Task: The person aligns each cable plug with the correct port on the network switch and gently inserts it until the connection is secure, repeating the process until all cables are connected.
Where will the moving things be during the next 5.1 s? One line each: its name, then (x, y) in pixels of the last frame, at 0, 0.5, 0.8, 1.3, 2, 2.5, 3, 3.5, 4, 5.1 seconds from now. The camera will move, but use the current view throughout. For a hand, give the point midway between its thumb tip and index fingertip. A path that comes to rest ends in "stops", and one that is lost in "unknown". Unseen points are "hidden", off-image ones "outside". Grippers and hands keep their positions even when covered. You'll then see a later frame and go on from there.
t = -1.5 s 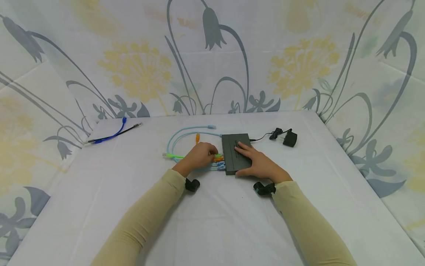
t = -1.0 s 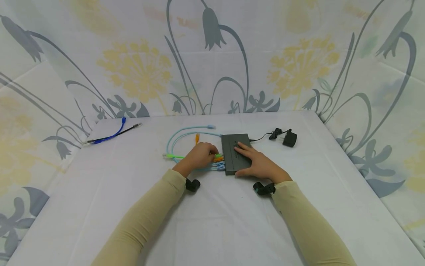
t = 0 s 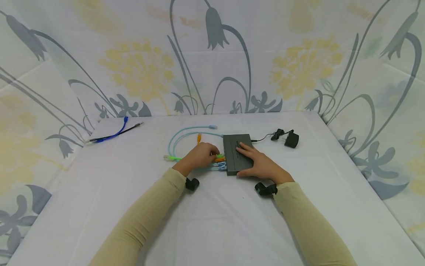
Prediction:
green network cable: (179, 159) (216, 157) (195, 160) stops
left hand: (220, 155) (217, 155) (215, 156) (208, 153) (190, 149) (177, 146) (167, 143) (156, 141) (150, 140) (135, 134)

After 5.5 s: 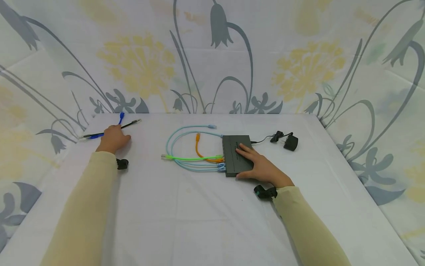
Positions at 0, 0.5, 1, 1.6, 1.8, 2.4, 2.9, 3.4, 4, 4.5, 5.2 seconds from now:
dark blue network cable: (112, 131) (112, 130) (114, 130) (114, 134) (115, 134) (118, 134) (114, 133) (119, 123) (116, 115) (115, 112) (128, 107)
black network cable: (124, 126) (124, 126) (121, 128) (112, 133) (112, 134) (113, 134) (109, 134) (109, 133) (107, 143) stops
left hand: (127, 131) (125, 132) (122, 134) (126, 134) (126, 135) (130, 133) (125, 128) (128, 120) (122, 114) (122, 110) (134, 107)

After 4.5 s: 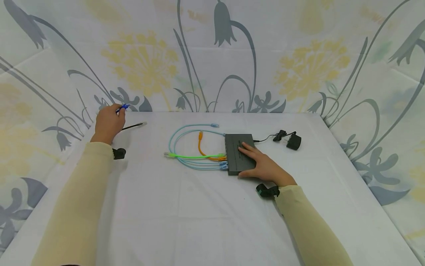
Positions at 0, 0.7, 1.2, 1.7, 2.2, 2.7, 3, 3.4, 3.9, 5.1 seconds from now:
dark blue network cable: (119, 110) (132, 105) (144, 106) (154, 106) (157, 107) (159, 109) (160, 108) (167, 108) (183, 111) (201, 129)
left hand: (126, 108) (138, 105) (150, 107) (159, 107) (163, 108) (164, 108) (165, 107) (173, 107) (189, 111) (207, 129)

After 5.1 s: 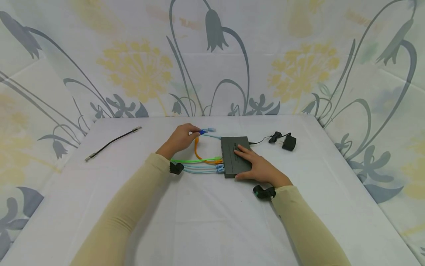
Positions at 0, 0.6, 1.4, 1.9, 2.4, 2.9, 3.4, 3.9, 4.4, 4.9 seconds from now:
dark blue network cable: (197, 133) (195, 137) (194, 147) (195, 150) stops
left hand: (203, 133) (207, 140) (213, 149) (215, 152) stops

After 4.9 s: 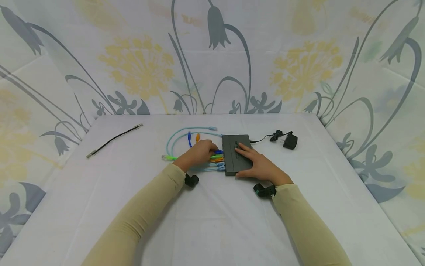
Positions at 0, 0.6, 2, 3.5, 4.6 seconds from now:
left hand: (219, 152) (219, 151) (220, 152) (217, 152) (205, 152)

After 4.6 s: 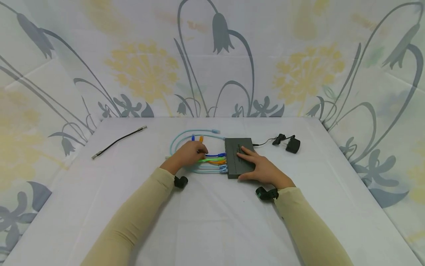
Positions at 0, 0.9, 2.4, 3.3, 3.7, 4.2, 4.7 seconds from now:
left hand: (208, 154) (195, 150) (163, 142) (146, 134) (142, 134) (138, 135) (136, 136)

